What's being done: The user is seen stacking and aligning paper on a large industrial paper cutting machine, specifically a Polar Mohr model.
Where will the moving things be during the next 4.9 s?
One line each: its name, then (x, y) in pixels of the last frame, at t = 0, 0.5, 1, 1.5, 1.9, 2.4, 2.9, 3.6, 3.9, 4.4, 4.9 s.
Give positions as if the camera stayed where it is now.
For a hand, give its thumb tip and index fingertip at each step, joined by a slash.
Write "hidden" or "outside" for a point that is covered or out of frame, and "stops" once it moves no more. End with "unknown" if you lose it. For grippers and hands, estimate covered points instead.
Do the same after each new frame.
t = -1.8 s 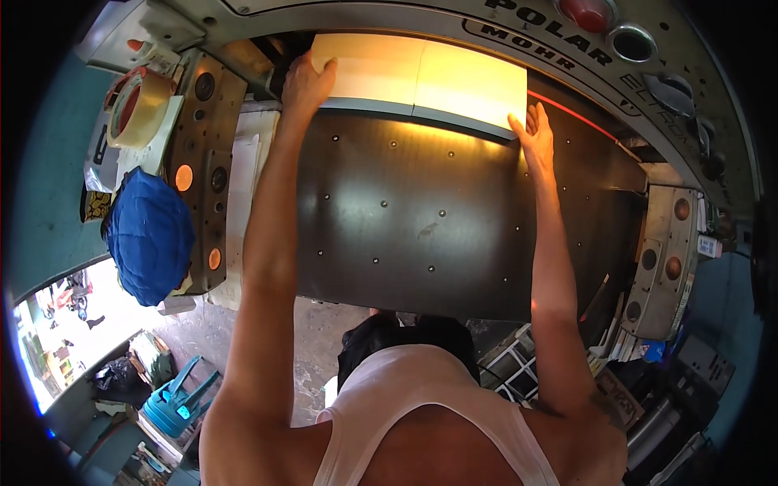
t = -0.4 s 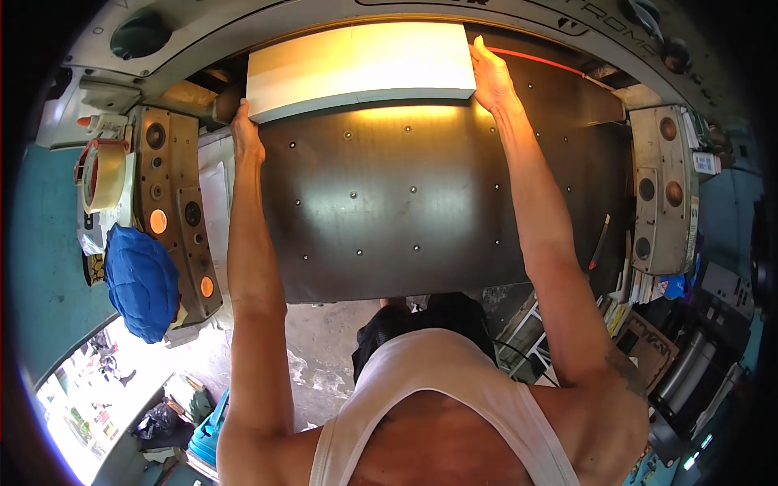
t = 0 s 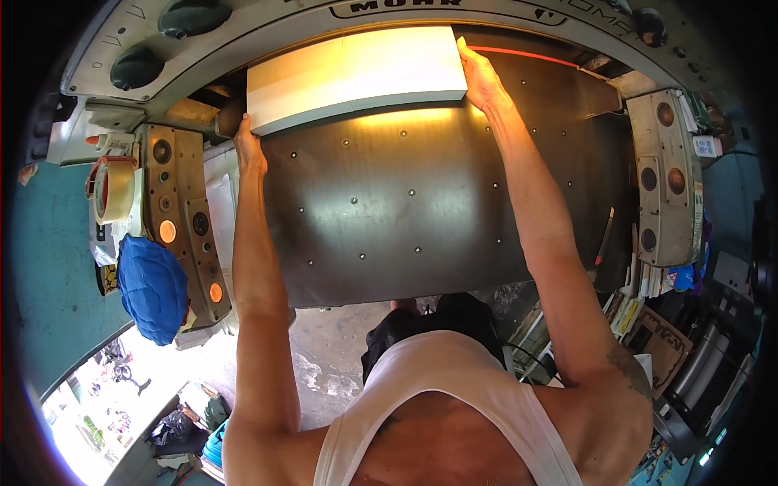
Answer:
stack of white paper: (356, 74) (356, 71) (348, 75) stops
left hand: (244, 111)/(255, 109) (341, 121)/(327, 98) (289, 132)/(287, 115) (279, 136)/(281, 113) (292, 132)/(270, 103) (270, 128)/(260, 108) (268, 127)/(262, 99) (315, 118)/(304, 120) (332, 123)/(311, 122) (277, 118)/(237, 122) (278, 119)/(253, 116)
right hand: (461, 38)/(442, 42) (447, 89)/(470, 64) (447, 90)/(452, 65) (451, 90)/(453, 66) (437, 100)/(468, 64) (417, 94)/(432, 64) (417, 95)/(435, 61) (392, 94)/(394, 101) (401, 112)/(409, 119) (337, 107)/(332, 88) (330, 105)/(326, 91)

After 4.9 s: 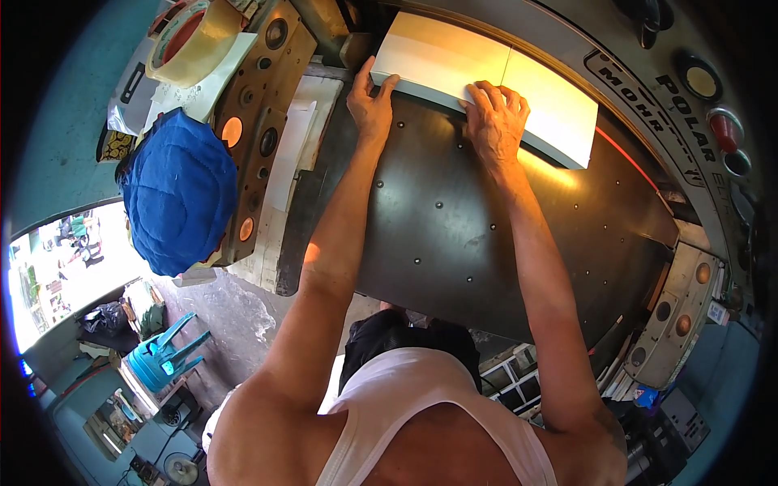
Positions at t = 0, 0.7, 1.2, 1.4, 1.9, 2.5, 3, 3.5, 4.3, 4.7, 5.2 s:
stack of white paper: (492, 83) (496, 82) (504, 85) (505, 85) (508, 87) (561, 114) (559, 113) (519, 95) (500, 89) stops
left hand: (401, 78)/(374, 58) (401, 80)/(369, 54) (454, 114)/(437, 106) (456, 108)/(437, 104) (454, 104)/(434, 104) (431, 95)/(414, 100) (423, 91)/(407, 96) (450, 105)/(427, 99) (466, 106)/(436, 103) stops
right hand: (466, 101)/(472, 86) (464, 101)/(468, 86) (514, 140)/(515, 146) (515, 131)/(516, 140) (541, 161)/(552, 168) (562, 144)/(579, 144) (560, 142)/(580, 143) (532, 163)/(541, 159) (537, 142)/(538, 151) (563, 165)/(589, 168) (529, 149)/(538, 153)

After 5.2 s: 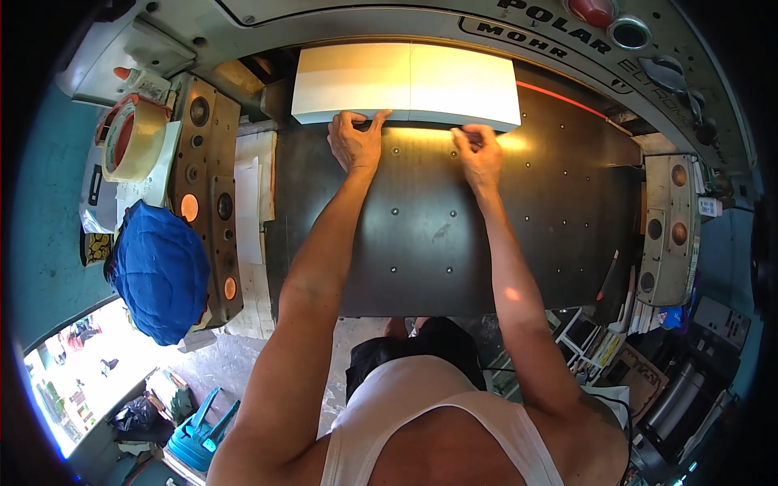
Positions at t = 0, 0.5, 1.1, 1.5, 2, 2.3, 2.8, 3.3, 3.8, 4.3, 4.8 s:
left hand: (390, 113)/(361, 121) (391, 113)/(364, 123) (394, 114)/(367, 122) (395, 114)/(368, 122) (383, 116)/(362, 125) (385, 116)/(361, 126) (385, 115)/(360, 127) (380, 112)/(358, 122) (332, 327)/(340, 287) (337, 315)/(339, 278) unknown
right hand: (462, 129)/(473, 130) (459, 116)/(459, 123) (463, 118)/(464, 125) (463, 119)/(464, 125) (459, 119)/(459, 128) (456, 119)/(457, 126) (455, 118)/(456, 124) (452, 115)/(454, 122) (539, 302)/(548, 268) (570, 307)/(580, 284) (566, 307)/(578, 284)

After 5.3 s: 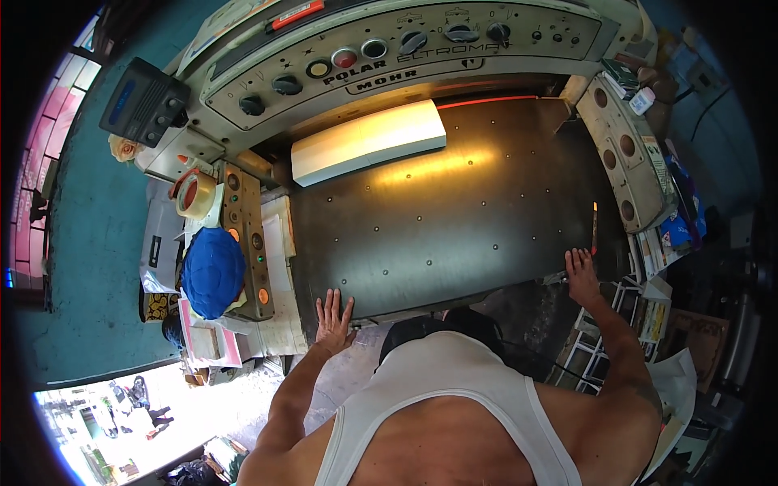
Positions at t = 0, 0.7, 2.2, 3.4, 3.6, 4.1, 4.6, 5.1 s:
stack of white paper: (368, 140) (368, 140) (368, 140) (368, 140) (368, 140) (368, 140) (371, 158) (376, 167)
thin knife with red handle: (594, 228) (594, 228) (594, 249) (658, 150) (660, 159) hidden hidden hidden
left hand: (356, 333)/(351, 297) (356, 331)/(351, 295) (534, 284)/(544, 259) (492, 274)/(493, 245) (469, 274)/(467, 243) (372, 268)/(355, 244) (392, 219)/(372, 199) (407, 178)/(392, 159)
right hand: (574, 278)/(568, 251) (574, 274)/(569, 248) (594, 264)/(594, 257) (656, 171)/(658, 151) (656, 165)/(660, 150) (531, 200)/(543, 188) (445, 146)/(459, 141) (434, 141)/(442, 135)

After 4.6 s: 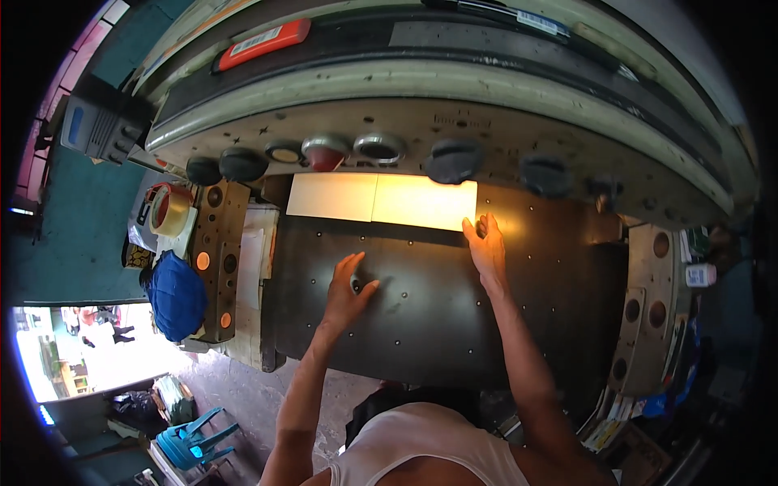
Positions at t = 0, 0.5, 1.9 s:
left hand: (376, 285)/(362, 255) (409, 246)/(399, 218) (404, 241)/(398, 217)
right hand: (466, 222)/(486, 214) (457, 207)/(469, 199) (440, 186)/(450, 183)

